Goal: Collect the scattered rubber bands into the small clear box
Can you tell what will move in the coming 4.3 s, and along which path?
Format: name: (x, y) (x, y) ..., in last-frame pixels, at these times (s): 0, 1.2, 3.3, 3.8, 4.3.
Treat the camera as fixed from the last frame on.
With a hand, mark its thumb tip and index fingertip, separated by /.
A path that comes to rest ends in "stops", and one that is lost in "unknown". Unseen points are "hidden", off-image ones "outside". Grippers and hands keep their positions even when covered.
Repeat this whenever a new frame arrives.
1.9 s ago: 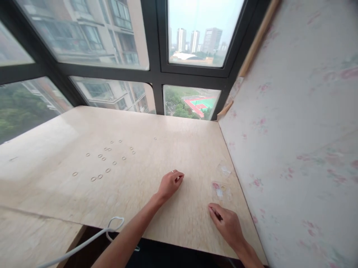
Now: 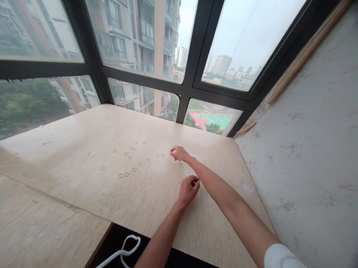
thin rubber band: (171, 153) (208, 169) hidden hidden hidden
left hand: (197, 182)/(199, 183) (198, 180)/(199, 180) (124, 160)/(126, 158) (129, 160)/(128, 161) (134, 162)/(132, 163)
right hand: (171, 154)/(170, 154) (211, 169)/(207, 171) unknown

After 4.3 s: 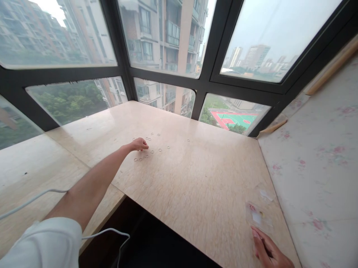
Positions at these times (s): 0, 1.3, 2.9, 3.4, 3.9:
thin rubber band: (148, 148) (279, 208) hidden hidden hidden
thin rubber band: (124, 151) (124, 151) (124, 151) (123, 151) (136, 152)
left hand: (147, 149)/(146, 150) (269, 205)/(272, 208) (181, 180)/(183, 184) unknown
right hand: (254, 237)/(251, 230) (262, 233)/(251, 226) (145, 142)/(139, 144) (123, 151)/(125, 151) (138, 153)/(137, 152)

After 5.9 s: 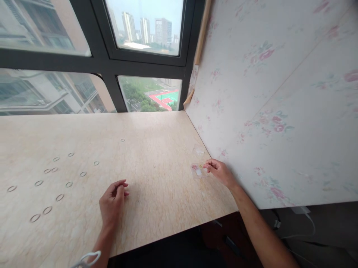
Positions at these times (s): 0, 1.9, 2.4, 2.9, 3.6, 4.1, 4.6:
thin rubber band: (35, 218) (35, 218) (35, 218) (29, 224) (122, 167) (190, 165) (197, 168)
left hand: (123, 186)/(125, 182) (48, 191)/(54, 184) (25, 228)/(23, 226) (27, 230)/(25, 230) (122, 167)/(119, 169) (190, 166)/(189, 168) (194, 169)/(197, 171)
right hand: (205, 165)/(204, 168) (187, 198)/(183, 196) unknown

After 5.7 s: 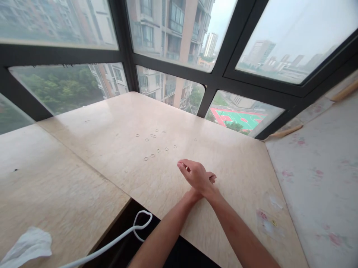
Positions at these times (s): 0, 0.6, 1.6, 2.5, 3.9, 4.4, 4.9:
thin rubber band: (153, 156) (153, 155) (206, 166) (278, 225) hidden hidden hidden
thin rubber band: (146, 159) (146, 159) (146, 159) (146, 159) (146, 159) (144, 160) (198, 162)
right hand: (180, 164)/(178, 165) (154, 156)/(155, 158) (208, 174)/(206, 169) (282, 233)/(273, 224) (249, 242)/(244, 235) (248, 241)/(243, 234) (250, 237)/(243, 233)

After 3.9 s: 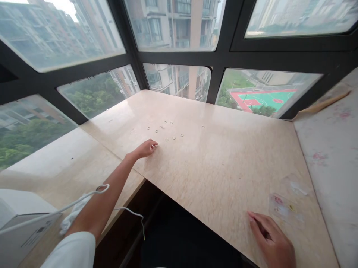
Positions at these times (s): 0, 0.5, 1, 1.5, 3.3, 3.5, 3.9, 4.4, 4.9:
thin rubber band: (157, 145) (155, 149) (200, 147) (290, 202) hidden hidden hidden hidden hidden
thin rubber band: (163, 127) (163, 127) (163, 127) (163, 127) (163, 127) (163, 127) (165, 132) (179, 134) (216, 149)
left hand: (154, 150)/(158, 147) (152, 149)/(153, 150) (200, 150)/(200, 147) (286, 201)/(293, 205) (191, 161)/(190, 165) (191, 162)/(188, 164) (191, 158)/(191, 163) (191, 158)/(195, 156) (192, 157)/(195, 156)
right hand: (252, 221)/(249, 215) (251, 220)/(248, 215) (254, 217)/(248, 213) (258, 218)/(250, 210) (163, 128)/(163, 125) (160, 130)/(163, 128) (164, 135)/(167, 133) (178, 135)/(179, 136) (215, 150)/(217, 153)

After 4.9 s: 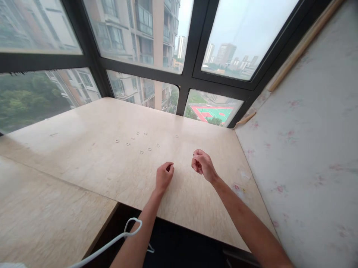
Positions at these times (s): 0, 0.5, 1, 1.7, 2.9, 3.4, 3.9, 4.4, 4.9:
thin rubber band: (194, 155) (231, 181) (246, 193) hidden hidden hidden hidden hidden hidden
thin rubber band: (117, 141) (117, 141) (117, 141) (117, 141) (117, 141) (116, 145) (149, 138) (218, 159) (241, 187)
left hand: (172, 166)/(174, 165) (173, 166)/(174, 165) (175, 167)/(175, 165) (173, 164)/(173, 163) (114, 145)/(116, 143) (115, 147)/(115, 149) (150, 137)/(149, 139) (218, 159)/(217, 160) (240, 187)/(244, 189)
right hand: (194, 156)/(195, 158) (235, 178)/(232, 185) (249, 194)/(243, 192) (236, 214)/(230, 206) unknown

